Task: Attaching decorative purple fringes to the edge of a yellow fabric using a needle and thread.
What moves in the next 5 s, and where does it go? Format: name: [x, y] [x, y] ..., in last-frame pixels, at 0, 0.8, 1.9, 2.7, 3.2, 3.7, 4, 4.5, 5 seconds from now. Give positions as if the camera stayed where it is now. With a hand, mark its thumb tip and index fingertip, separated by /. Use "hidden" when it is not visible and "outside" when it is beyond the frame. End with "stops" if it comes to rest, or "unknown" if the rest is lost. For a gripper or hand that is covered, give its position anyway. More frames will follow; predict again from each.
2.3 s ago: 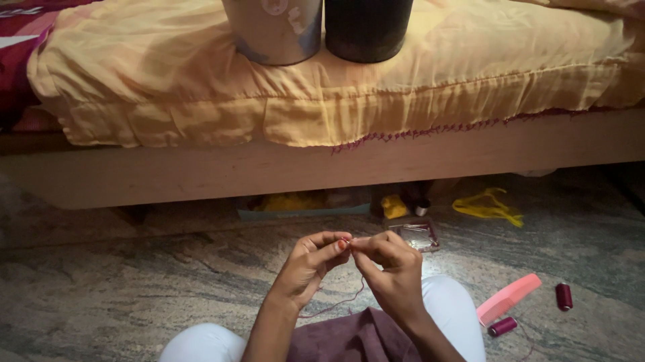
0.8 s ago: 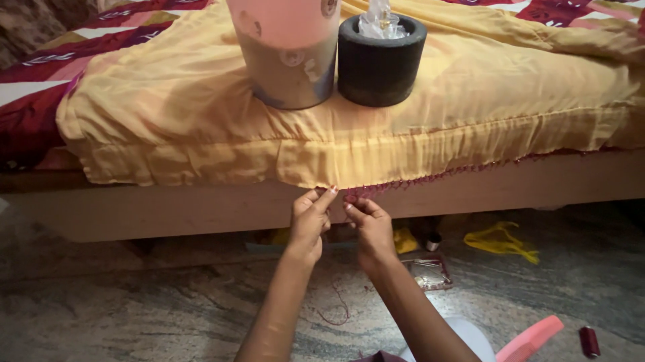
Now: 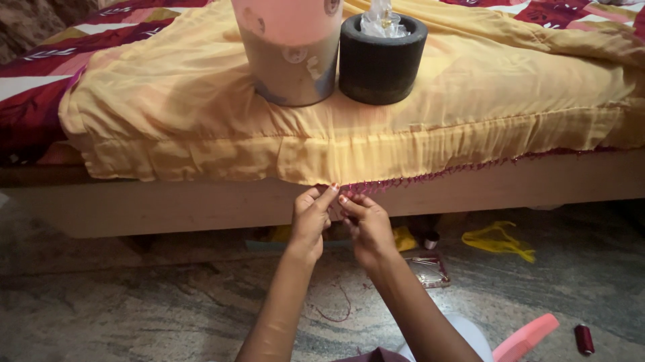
purple thread with needle: [344, 297] [343, 296] [382, 233] [444, 289] [445, 291] [446, 293] [337, 200] [345, 209] [343, 207]
left hand: [334, 185]/[334, 194] [337, 179]/[339, 184] [337, 196]/[340, 192] [334, 195]/[336, 193] [333, 194]/[332, 196] [336, 197]/[333, 199] [332, 211]/[336, 207] [338, 234]/[334, 234] [336, 237]/[332, 237]
right hand: [344, 199]/[349, 196] [366, 168]/[366, 167] [463, 310]/[462, 310] outside unknown

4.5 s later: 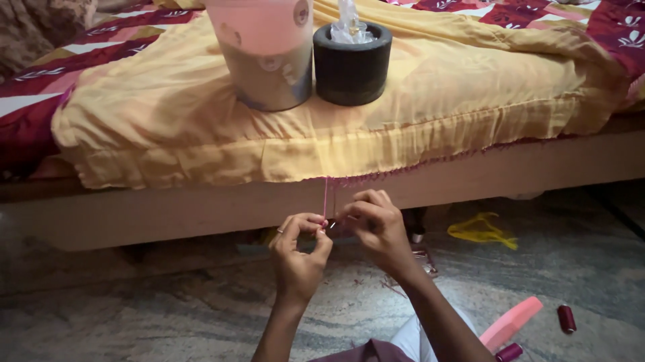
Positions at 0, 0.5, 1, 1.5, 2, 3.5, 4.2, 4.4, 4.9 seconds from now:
purple thread with needle: [326, 206] [324, 205] [334, 224] [329, 208] [327, 230] [366, 296] [373, 296] stops
left hand: [320, 230]/[316, 230] [319, 234]/[315, 233] [315, 225]/[316, 224] [312, 230]/[313, 230] [319, 232]/[318, 229] [326, 199]/[327, 206] [303, 175]/[324, 197] [303, 176]/[321, 193] [311, 167]/[329, 190]
right hand: [345, 221]/[344, 215] [335, 225]/[331, 218] [388, 287]/[387, 281] [462, 312]/[464, 301] [353, 300]/[339, 290] [341, 206]/[341, 198] [347, 196]/[341, 195] [330, 191]/[322, 193] [337, 195]/[337, 188]

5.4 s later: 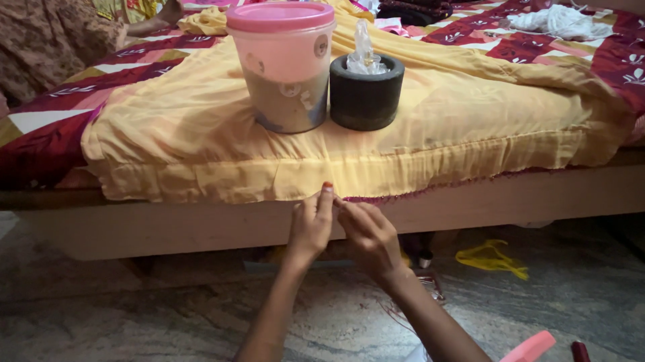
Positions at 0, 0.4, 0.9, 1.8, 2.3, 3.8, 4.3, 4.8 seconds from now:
purple thread with needle: [386, 312] [389, 308] [383, 314] [357, 297] [344, 205] [393, 319] [391, 317] [369, 312]
left hand: [326, 183]/[339, 205] [338, 200]/[336, 203] [341, 204]/[341, 203] [327, 216]/[323, 217] [327, 214]/[326, 218] [338, 201]/[335, 200] [326, 216]/[322, 205] [315, 222]/[314, 225]
right hand: [343, 216]/[340, 209] [348, 205]/[349, 204] [354, 200]/[360, 193] [352, 212]/[346, 216] [356, 209]/[350, 211] [352, 214]/[355, 208] [343, 216]/[346, 212] [351, 211]/[345, 215]

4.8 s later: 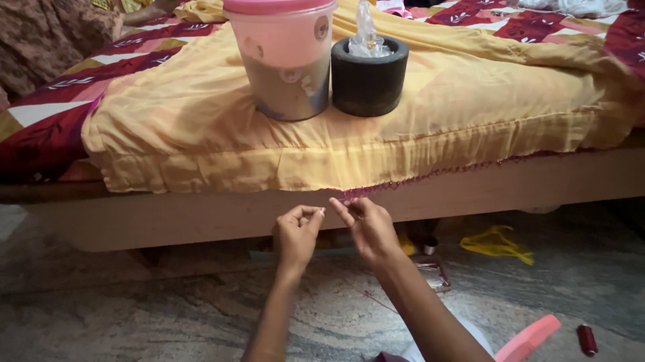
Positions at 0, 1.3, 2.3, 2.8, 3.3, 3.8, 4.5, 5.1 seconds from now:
purple thread with needle: [375, 300] [412, 290] [398, 265] [408, 286] [400, 284] [403, 285] [405, 286] [419, 293]
black-handled scissors: hidden hidden [422, 260] [400, 239] [397, 230] [401, 230] outside outside
left hand: [319, 210]/[319, 213] [341, 194]/[342, 193] [327, 196]/[329, 195] [325, 196]/[327, 195] [324, 195]/[325, 196] [325, 194]/[324, 195] [308, 208]/[310, 210] [293, 261]/[293, 255]
right hand: [356, 199]/[350, 203] outside [433, 299]/[447, 285] [403, 275]/[424, 262] [402, 264]/[417, 250] [405, 264]/[422, 250] outside [437, 355]/[426, 343]

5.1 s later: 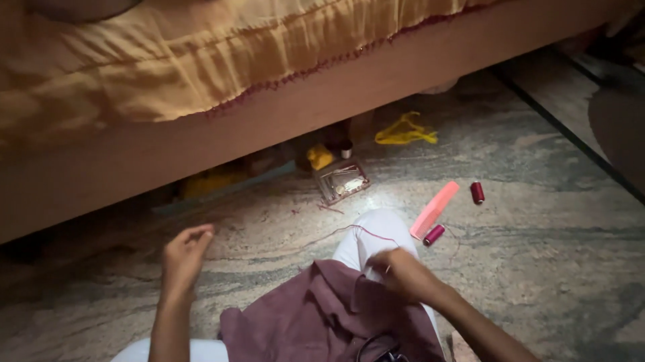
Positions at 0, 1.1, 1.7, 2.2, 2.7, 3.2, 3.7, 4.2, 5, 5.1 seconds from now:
purple thread with needle: [355, 227] [292, 263] [308, 267] [309, 272] [304, 271] [296, 224] [288, 222] [286, 257] [291, 254] [291, 253]
left hand: [212, 233]/[212, 226] [245, 277]/[243, 275] [247, 278]/[250, 278] [253, 282]/[255, 280] [253, 280]/[255, 278] [282, 225]/[294, 227] [278, 222]/[287, 223] [263, 218]/[272, 211] [266, 215]/[274, 211] [268, 215]/[275, 212]
right hand: [379, 281]/[368, 273] [349, 194]/[348, 190] [347, 208]/[348, 206] [349, 213]/[348, 209] [345, 204]/[345, 202] [295, 214]/[295, 211] [289, 219]/[285, 212] [280, 218]/[277, 213] [283, 218]/[284, 216] [281, 217]/[282, 215]

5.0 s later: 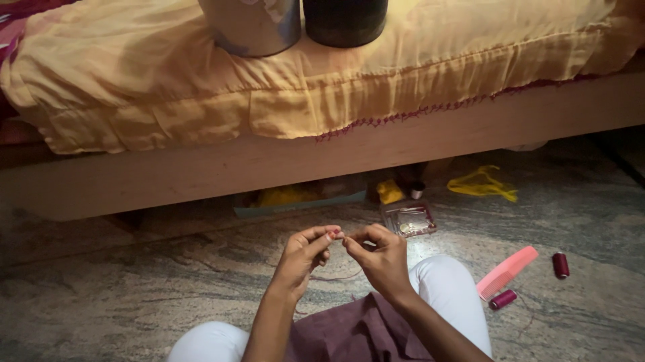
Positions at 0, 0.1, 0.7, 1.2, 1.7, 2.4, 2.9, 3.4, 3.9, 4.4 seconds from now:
purple thread with needle: [349, 276] [349, 275] [352, 275] [352, 252] [335, 176] [333, 171] [332, 171] [352, 137] [371, 180] [406, 191]
left hand: [331, 234]/[337, 232] [332, 235]/[338, 233] [340, 226]/[337, 224] [314, 158]/[308, 165] [320, 151]/[315, 163] [322, 152]/[323, 163] [325, 151]/[328, 161] [324, 156]/[325, 161] [326, 170]/[330, 169] [323, 164]/[325, 162]
right hand: [348, 241]/[348, 239] [346, 240]/[346, 238] [344, 225]/[340, 221] [366, 176]/[363, 168] [338, 174]/[338, 169] [337, 166]/[338, 164] [340, 158]/[349, 157] [374, 119]/[373, 116] [416, 193]/[412, 193] [508, 223]/[504, 219]

